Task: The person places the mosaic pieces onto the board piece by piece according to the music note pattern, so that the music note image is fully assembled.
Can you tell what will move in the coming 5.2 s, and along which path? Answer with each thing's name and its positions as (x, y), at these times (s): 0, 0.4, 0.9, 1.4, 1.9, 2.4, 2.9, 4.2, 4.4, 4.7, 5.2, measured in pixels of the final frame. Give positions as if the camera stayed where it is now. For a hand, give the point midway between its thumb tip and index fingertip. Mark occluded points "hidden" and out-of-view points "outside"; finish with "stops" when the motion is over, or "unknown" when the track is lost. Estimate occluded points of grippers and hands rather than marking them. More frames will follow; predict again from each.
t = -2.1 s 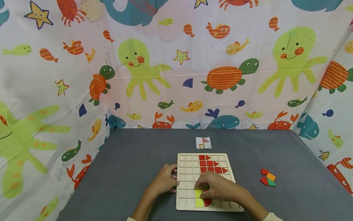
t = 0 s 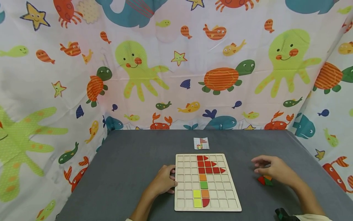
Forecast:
orange square tile: (268, 177) (268, 177) (268, 177) (268, 177) (270, 176) (265, 173) (249, 170) (219, 178) (215, 179) (208, 180) (197, 185)
right hand: (253, 166) (261, 167) (267, 172) (267, 174) (269, 174) (264, 172) (248, 169) (218, 178) (213, 178) (206, 180) (196, 184)

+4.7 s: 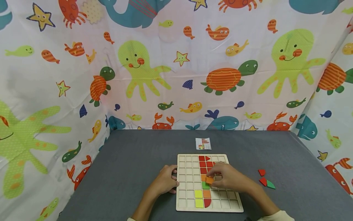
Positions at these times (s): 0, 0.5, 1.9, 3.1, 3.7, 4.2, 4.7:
orange square tile: (210, 180) (199, 185) (190, 194) stops
right hand: (208, 180) (198, 184) (190, 193) (230, 181) (253, 177) (263, 180) (269, 184)

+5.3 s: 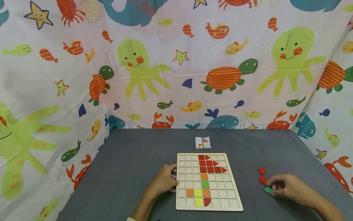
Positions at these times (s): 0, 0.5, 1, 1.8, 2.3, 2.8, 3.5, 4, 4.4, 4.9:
green quarter-circle tile: (269, 190) (269, 190) (257, 186) (225, 185) (207, 188) (195, 193) (191, 200) stops
right hand: (269, 189) (267, 189) (257, 186) (224, 184) (206, 189) (195, 194) (190, 201) (192, 201) (199, 193) (216, 185)

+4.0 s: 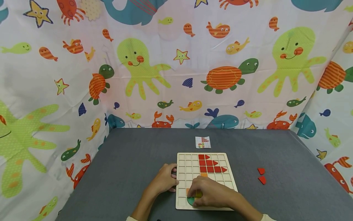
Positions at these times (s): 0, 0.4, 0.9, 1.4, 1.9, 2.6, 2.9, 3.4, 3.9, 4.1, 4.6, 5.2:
red quarter-circle tile: (263, 180) (263, 180) (263, 180) hidden hidden (262, 180) (261, 180) (260, 180) (257, 178) (253, 177) (237, 175) (216, 177)
right hand: (192, 201) (199, 193) (216, 185) (234, 179) (252, 176) (262, 177) (260, 178) (258, 179) (255, 179) (250, 178) (234, 174) (215, 176)

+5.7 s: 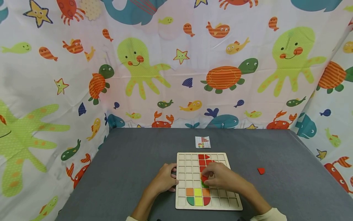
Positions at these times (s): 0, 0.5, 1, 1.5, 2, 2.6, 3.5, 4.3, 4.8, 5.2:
red quarter-circle tile: (204, 179) (198, 182) stops
right hand: (203, 179) (197, 182) (195, 182) (198, 179) (211, 170) (231, 160) (254, 161) (259, 165) (256, 167) (256, 167)

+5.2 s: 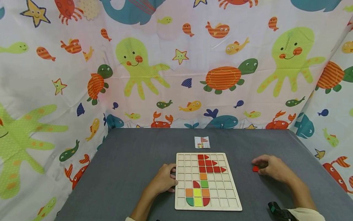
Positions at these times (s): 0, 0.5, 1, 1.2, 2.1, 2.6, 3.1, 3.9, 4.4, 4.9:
red quarter-circle tile: (255, 169) (255, 168) (253, 167) (250, 167) (221, 169) (204, 173) (193, 180) (188, 184) (189, 185) hidden
right hand: (255, 167) (253, 167) (251, 167) (248, 166) (219, 168) (203, 173) (192, 179) (187, 185) (189, 184) unknown

